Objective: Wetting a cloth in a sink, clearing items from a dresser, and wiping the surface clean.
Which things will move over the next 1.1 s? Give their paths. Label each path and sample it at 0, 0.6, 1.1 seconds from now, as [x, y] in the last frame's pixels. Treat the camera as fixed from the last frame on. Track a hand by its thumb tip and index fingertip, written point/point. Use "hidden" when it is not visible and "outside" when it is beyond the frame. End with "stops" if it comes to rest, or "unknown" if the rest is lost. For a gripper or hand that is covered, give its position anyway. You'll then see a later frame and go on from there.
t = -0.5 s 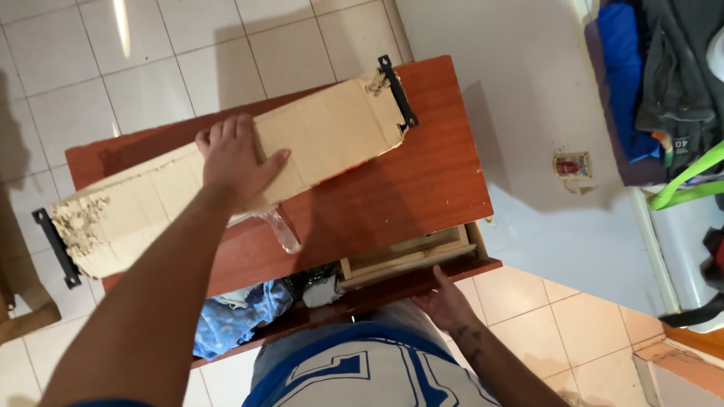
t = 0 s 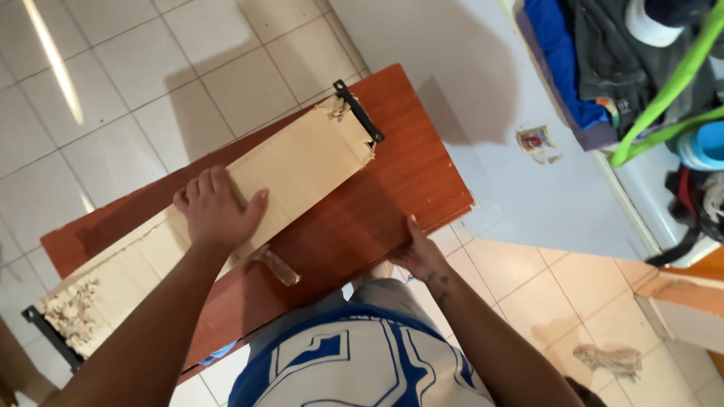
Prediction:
left hand: [263, 198]/[220, 173] [231, 208]/[189, 177] [1, 288]/[22, 290]
right hand: [413, 216]/[401, 237] [401, 217]/[408, 237] [446, 180]/[450, 198]

